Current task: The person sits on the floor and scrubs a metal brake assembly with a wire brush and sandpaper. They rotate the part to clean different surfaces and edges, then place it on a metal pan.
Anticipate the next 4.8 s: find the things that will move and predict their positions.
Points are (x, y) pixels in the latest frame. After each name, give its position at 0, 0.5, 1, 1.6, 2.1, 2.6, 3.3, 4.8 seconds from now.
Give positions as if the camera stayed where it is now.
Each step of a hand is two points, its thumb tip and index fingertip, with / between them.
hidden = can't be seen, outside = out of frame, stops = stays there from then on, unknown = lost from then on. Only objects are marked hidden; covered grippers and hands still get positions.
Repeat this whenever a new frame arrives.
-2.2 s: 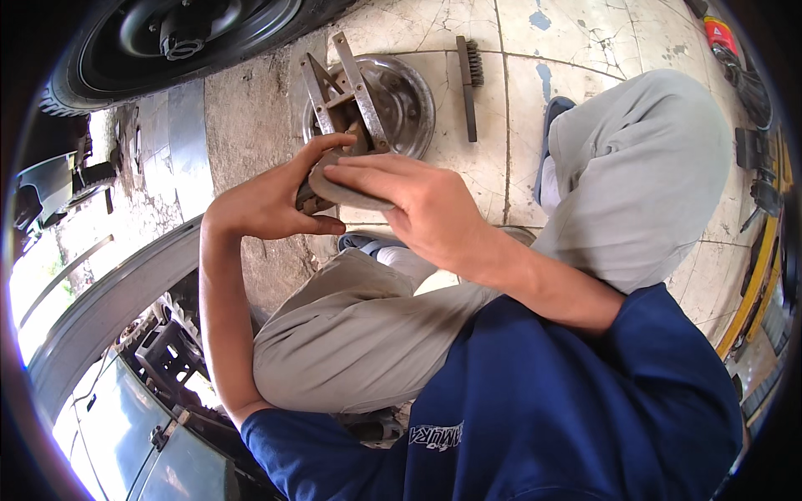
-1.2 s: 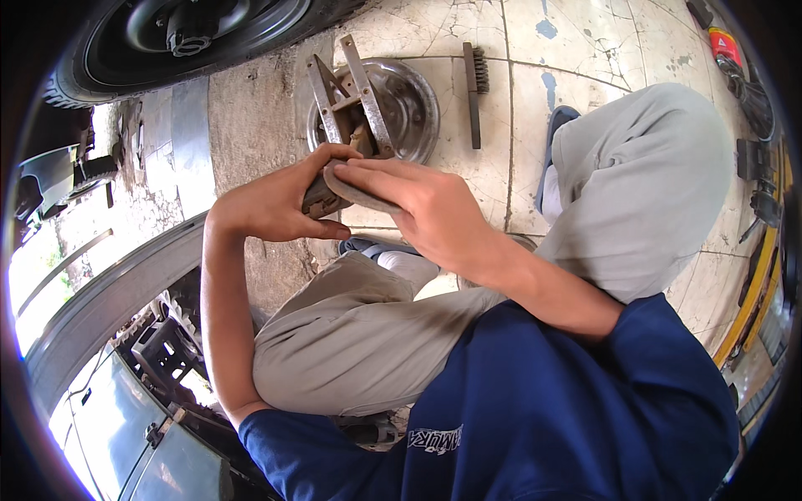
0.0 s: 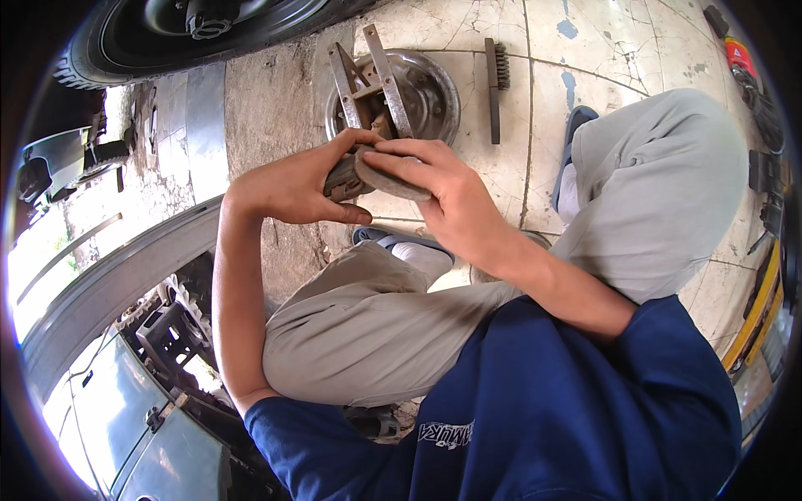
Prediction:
rusty metal brake pedal and bracket assembly: (372, 121) (371, 121) (362, 118) (359, 120) (355, 116) stops
reddish sandpaper disc: (390, 179) (383, 181) (402, 168) (399, 175) (398, 172) (395, 173) (401, 166) (403, 170)
right hand: (412, 192)/(370, 159) (414, 187)/(373, 156) (420, 179)/(376, 148) (428, 184)/(380, 153) stops

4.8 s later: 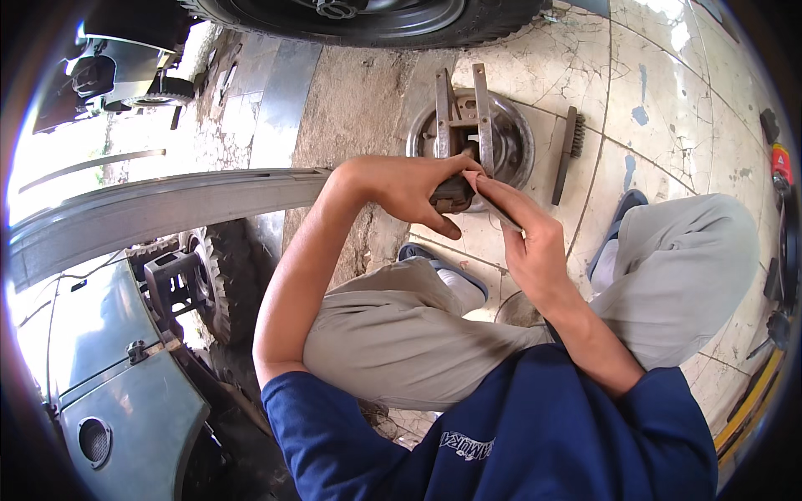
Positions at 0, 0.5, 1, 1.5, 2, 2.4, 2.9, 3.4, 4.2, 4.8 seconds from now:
reddish sandpaper disc: (493, 204) (489, 204) (492, 203) (493, 203) (494, 185) (495, 187) (493, 193) (489, 202) stops

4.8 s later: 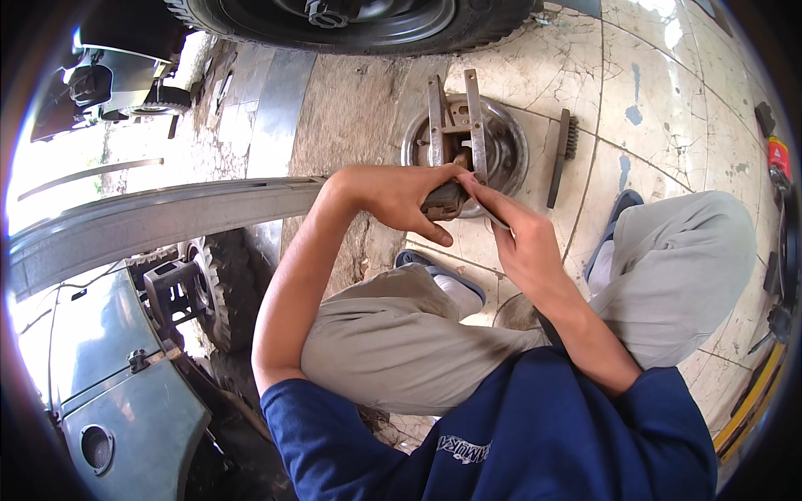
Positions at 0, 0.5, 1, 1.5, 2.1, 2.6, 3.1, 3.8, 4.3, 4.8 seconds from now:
left hand: (450, 248)/(466, 187) (447, 242)/(466, 180) (448, 246)/(474, 177) (450, 244)/(464, 182) (450, 244)/(460, 187) (449, 246)/(468, 169) (451, 243)/(470, 173) (450, 243)/(473, 179) stops
right hand: (498, 223)/(471, 184) (495, 224)/(468, 182) (502, 223)/(470, 184) (476, 222)/(457, 186) (490, 221)/(454, 184) (491, 223)/(462, 182) (490, 225)/(468, 181) (494, 232)/(465, 188) stops

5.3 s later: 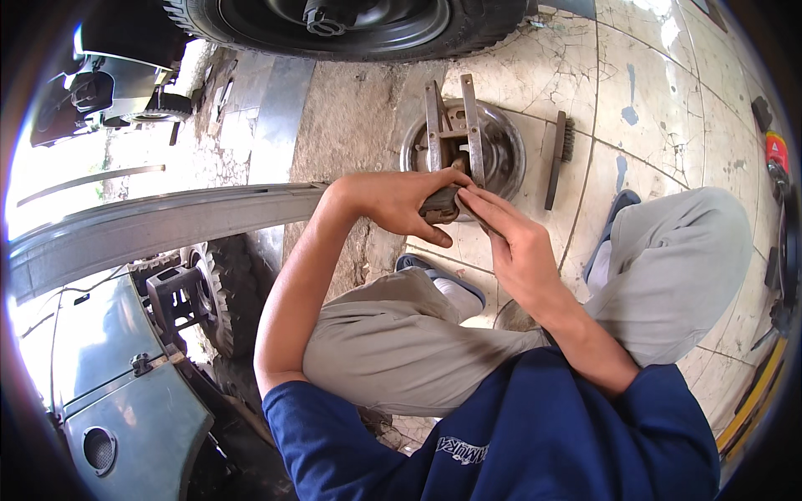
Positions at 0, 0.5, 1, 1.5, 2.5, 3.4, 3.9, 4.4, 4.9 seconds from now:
left hand: (448, 247)/(470, 185) (443, 247)/(464, 186) (448, 247)/(463, 184) (448, 249)/(468, 186) (445, 250)/(468, 188) (448, 247)/(469, 186) (446, 248)/(468, 188) (448, 246)/(471, 179) (442, 247)/(470, 167)

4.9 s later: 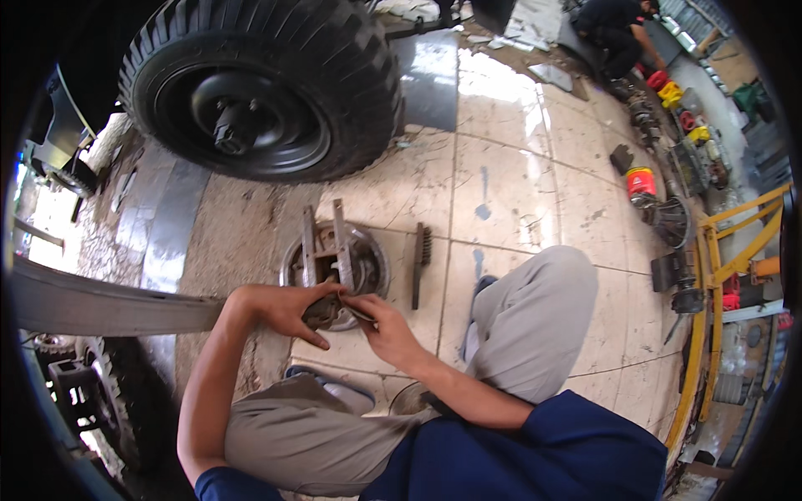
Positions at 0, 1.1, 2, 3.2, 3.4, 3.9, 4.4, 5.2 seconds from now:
reddish sandpaper disc: (358, 313) (363, 287) (374, 293) (313, 307) (326, 292) (320, 299) (320, 299) (324, 292)
left hand: (323, 350)/(339, 281) (205, 244)/(195, 247) (232, 254)/(219, 236) (303, 342)/(305, 303) (301, 342)/(310, 305) (296, 343)/(301, 305) (297, 339)/(304, 300) (298, 338)/(305, 291)
right hand: (358, 320)/(342, 297) (364, 304)/(347, 278) (376, 298)/(371, 266) (356, 296)/(320, 294) (360, 288)/(328, 289) (345, 304)/(328, 301) (349, 311)/(339, 306) (350, 313)/(355, 314)

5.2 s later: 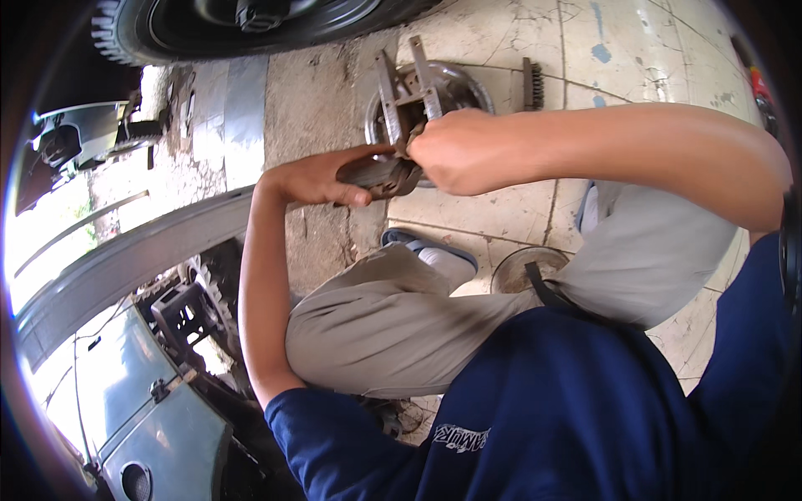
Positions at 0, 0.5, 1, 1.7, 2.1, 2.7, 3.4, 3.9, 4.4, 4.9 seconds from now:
rusty metal brake pedal and bracket assembly: (402, 125) (405, 123) (402, 125) (411, 138) (413, 133) (402, 120) (418, 102) (422, 100) (450, 112) (466, 118)
reddish sandpaper disc: (405, 148) (404, 150) (397, 151) (403, 167) (407, 146) (405, 131) (440, 89) (485, 120) (470, 107) (451, 71)
left hand: (372, 212)/(388, 148) (375, 207)/(387, 146) (375, 202)/(379, 142) (386, 236)/(402, 178) (400, 224)/(403, 176) (396, 192)/(380, 151) (432, 139)/(383, 114) (374, 148)/(380, 133) (411, 121)/(401, 124) (433, 122)/(424, 109)
right hand: (440, 172)/(448, 172) (449, 169)/(454, 167) (448, 158)/(432, 151) (459, 157)/(445, 157) (459, 140)/(459, 142) (439, 144)/(431, 142) (459, 105)/(432, 98) (483, 111)/(473, 107) (468, 118)/(459, 91) (459, 82)/(430, 65)

